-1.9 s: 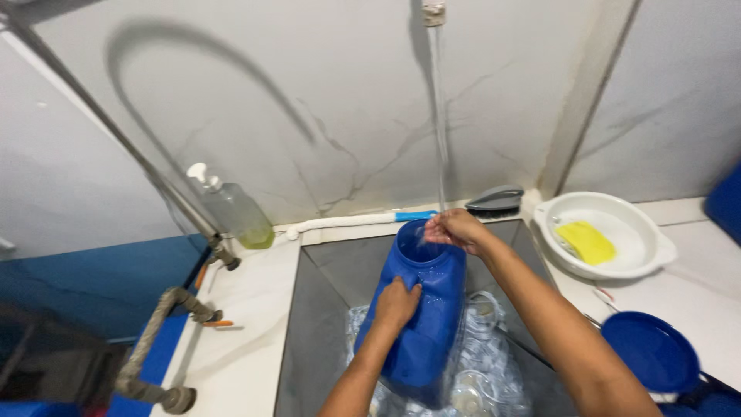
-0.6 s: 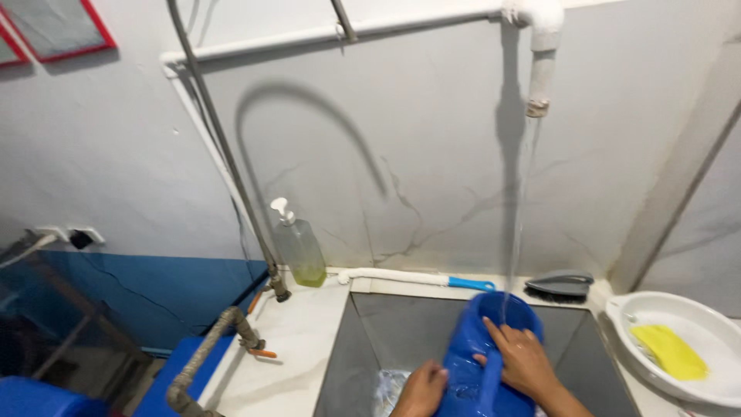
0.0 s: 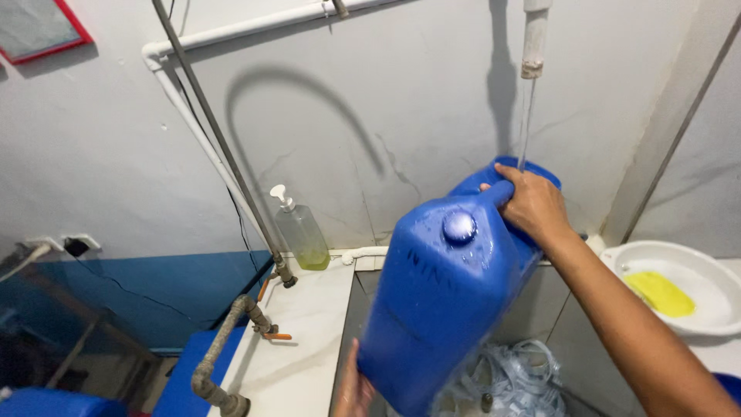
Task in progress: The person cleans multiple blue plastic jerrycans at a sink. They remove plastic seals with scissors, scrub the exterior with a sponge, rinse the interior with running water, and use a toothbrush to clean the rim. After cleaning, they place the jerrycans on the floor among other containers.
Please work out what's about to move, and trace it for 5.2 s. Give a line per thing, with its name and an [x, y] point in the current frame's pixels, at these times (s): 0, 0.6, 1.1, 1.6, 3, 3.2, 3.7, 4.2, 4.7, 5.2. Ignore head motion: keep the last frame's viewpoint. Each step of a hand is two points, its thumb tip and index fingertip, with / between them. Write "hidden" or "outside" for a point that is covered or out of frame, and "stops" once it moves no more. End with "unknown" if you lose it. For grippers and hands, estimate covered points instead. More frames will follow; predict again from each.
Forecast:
large blue jerrycan: [452, 290] [422, 319] [412, 318] [415, 319] [497, 290] [493, 287] [486, 282] [416, 251] [466, 252] [486, 359]
orange valve handle: [278, 336] [278, 336] [278, 336] [278, 336] [254, 324] [254, 328] [258, 327] [274, 335] stops
left hand: [359, 333]/[379, 335] [327, 363]/[321, 340] [318, 347]/[318, 334] [311, 350]/[316, 339] [241, 296]/[245, 292] [238, 303]/[246, 301] [261, 315]/[241, 304] [319, 284]/[344, 269] [325, 302]/[349, 286] [464, 316]/[461, 288]
right hand: [481, 189]/[500, 167] [479, 217]/[494, 214] [466, 221]/[484, 217] [470, 225]/[495, 225] [497, 331]/[494, 327] [497, 334]/[495, 330] [490, 334]/[488, 329] [451, 318]/[446, 311] [511, 307]/[503, 299] [511, 309]/[530, 288]

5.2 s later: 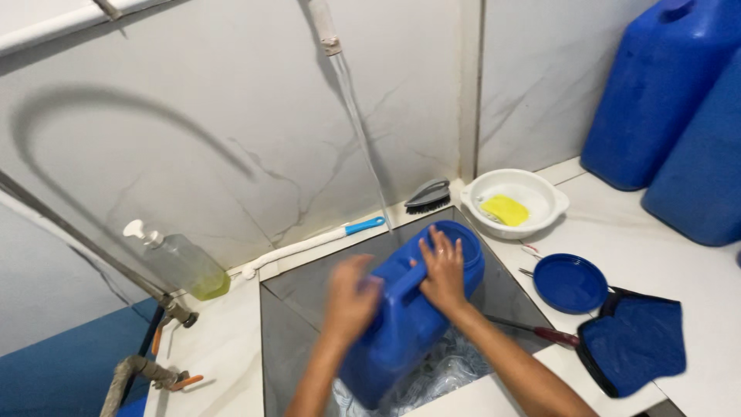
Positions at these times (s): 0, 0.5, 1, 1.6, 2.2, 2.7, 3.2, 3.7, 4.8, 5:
large blue jerrycan: [405, 313] [402, 318] [341, 341] [293, 357] outside hidden hidden outside outside outside
round blue lid: [570, 284] [585, 281] [420, 229] [381, 230] [326, 273] outside outside outside outside outside
left hand: [375, 284]/[365, 260] [392, 308]/[385, 302] [300, 356]/[285, 360] [179, 400]/outside unknown
right hand: [415, 262]/[423, 238] [524, 286]/[550, 280] [445, 262]/[422, 255] [383, 235]/[374, 217] [325, 234]/[322, 231] outside outside outside [291, 382]/[287, 374] [289, 385]/[285, 377]

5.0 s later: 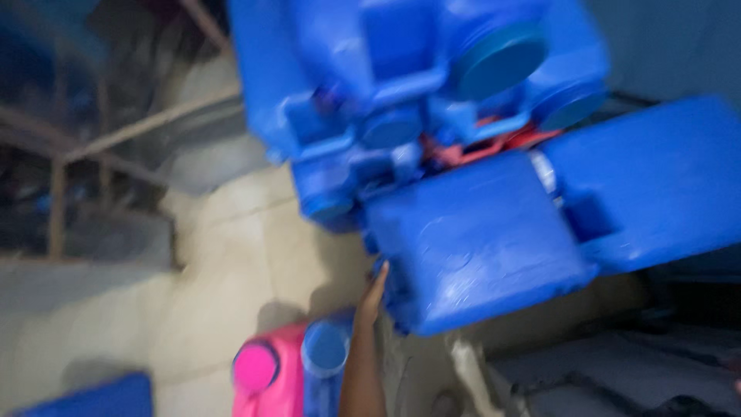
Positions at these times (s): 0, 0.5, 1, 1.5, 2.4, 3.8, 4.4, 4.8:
small blue jerrycan: [329, 368] [357, 375] outside outside outside outside outside outside
left hand: [387, 256]/[381, 254] [353, 350]/[332, 348] [316, 377]/[313, 363] outside/[216, 366] outside outside outside outside

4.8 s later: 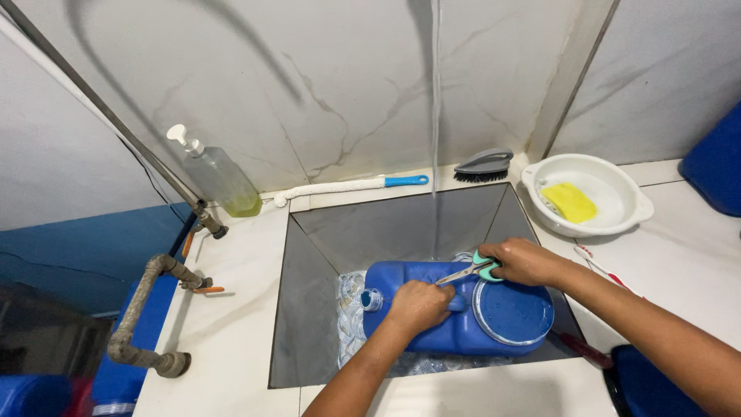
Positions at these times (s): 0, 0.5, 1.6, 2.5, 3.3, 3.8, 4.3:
small blue jerrycan: [454, 308] [433, 301] [407, 275] [406, 283] [409, 281] [406, 285] [400, 282]
green-handled scissors: [475, 269] [494, 222] [474, 234] [448, 249] [471, 261] [479, 259] [457, 253]
left hand: [447, 308]/[440, 300] [426, 297]/[415, 288] [393, 206]/[391, 209] [393, 225]/[395, 230] [404, 236]/[404, 237] [394, 235]/[397, 239] [387, 231]/[388, 234]
right hand: [494, 274]/[488, 261] [505, 230]/[509, 222] [468, 239]/[480, 258] [454, 260]/[453, 243] [460, 268]/[461, 263] [476, 263]/[481, 254] [444, 261]/[446, 256]

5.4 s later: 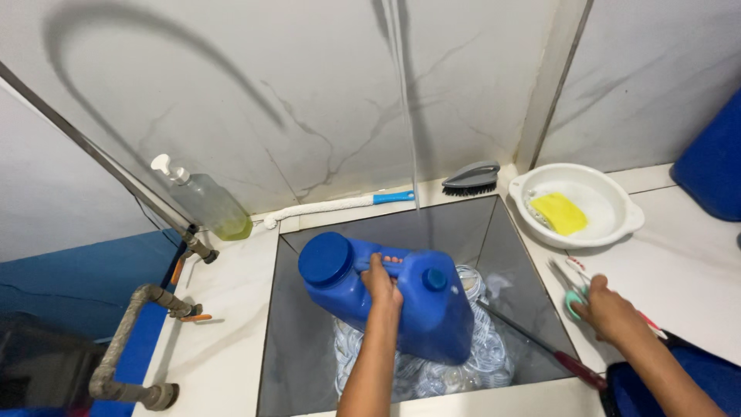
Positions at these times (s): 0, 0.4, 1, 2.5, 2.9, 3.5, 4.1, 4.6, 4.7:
small blue jerrycan: [396, 301] [399, 305] [433, 297] [391, 287] [389, 316] [385, 316] [406, 309] [389, 318] [389, 314]
yellow sponge: [559, 213] [547, 207] [445, 213] [350, 313] [394, 247] [412, 244] [390, 247] [355, 233] [364, 243]
left hand: [378, 251]/[381, 255] [386, 291]/[386, 292] [448, 273]/[429, 268] [354, 265]/[342, 276] [343, 292]/[338, 305] [327, 293]/[335, 314] [363, 288]/[356, 293] [363, 286]/[349, 271] [362, 293]/[347, 276]
right hand: [572, 301]/[591, 299] [547, 223]/[550, 206] [447, 230]/[448, 220] [373, 345]/[362, 332] [403, 268]/[402, 257] [408, 252]/[409, 248] [400, 241]/[397, 251] [370, 244]/[376, 232] [375, 231]/[380, 230]

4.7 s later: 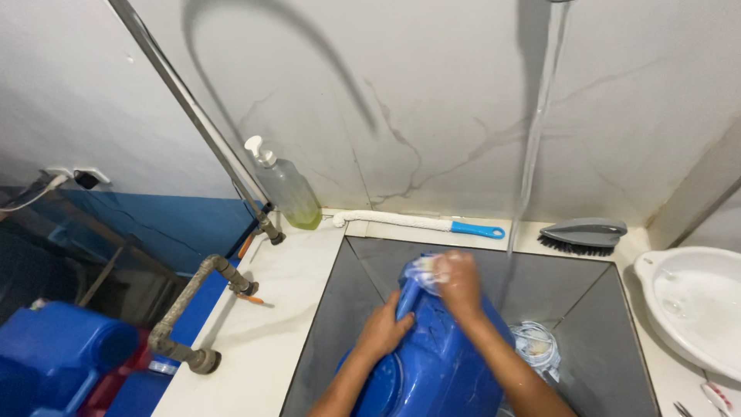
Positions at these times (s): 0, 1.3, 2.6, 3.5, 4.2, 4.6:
small blue jerrycan: [434, 347] [439, 347] [467, 346] [461, 332] [511, 337] [499, 348]
yellow sponge: [428, 270] [441, 323] [704, 313] stops
left hand: [411, 316]/[401, 292] [434, 290]/[422, 276] [473, 268]/[467, 241] [455, 296]/[438, 279] [534, 302]/[516, 287] [490, 313]/[485, 302]
right hand: [442, 254]/[448, 253] [461, 332]/[447, 324] [497, 221]/[491, 232] [505, 218]/[501, 230] [516, 231]/[542, 222] [524, 328]/[520, 312]

